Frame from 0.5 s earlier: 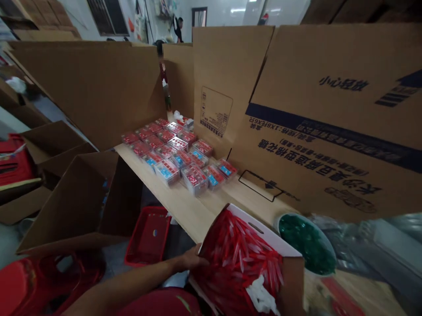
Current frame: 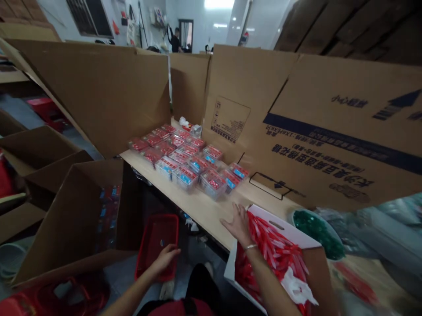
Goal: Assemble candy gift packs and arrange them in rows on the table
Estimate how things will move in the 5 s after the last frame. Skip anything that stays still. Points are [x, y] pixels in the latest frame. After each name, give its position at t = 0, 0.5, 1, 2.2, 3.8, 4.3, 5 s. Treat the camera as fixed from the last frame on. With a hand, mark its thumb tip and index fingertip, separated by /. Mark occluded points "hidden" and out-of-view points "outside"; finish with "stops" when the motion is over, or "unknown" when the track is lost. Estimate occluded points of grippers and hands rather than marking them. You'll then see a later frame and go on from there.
clear candy pack with red and blue sweets: [198, 164] [198, 164] [198, 164] [197, 165] hidden [204, 203] [204, 203]
clear candy pack with red and blue sweets: [239, 172] [239, 172] [239, 172] [239, 172] [237, 170] [233, 167] [232, 165]
right hand: [224, 219]/[234, 205] [214, 192]/[219, 175] [216, 192]/[222, 176] [197, 174]/[201, 160] [237, 171]/[239, 173] [233, 169]/[241, 170] [199, 177]/[200, 165]

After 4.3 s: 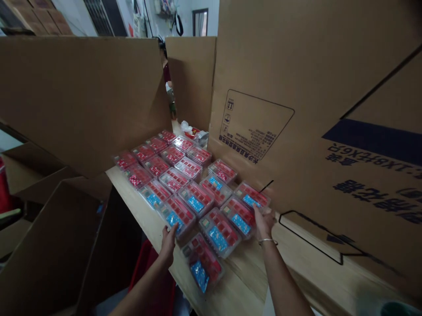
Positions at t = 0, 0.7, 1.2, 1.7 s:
left hand: [174, 222]/[171, 222] [174, 225]/[173, 224] [172, 225]/[166, 227] [174, 225]/[164, 230]
right hand: [253, 203]/[265, 202] [197, 215]/[200, 193] [200, 220]/[206, 195] [192, 279]/[199, 246]

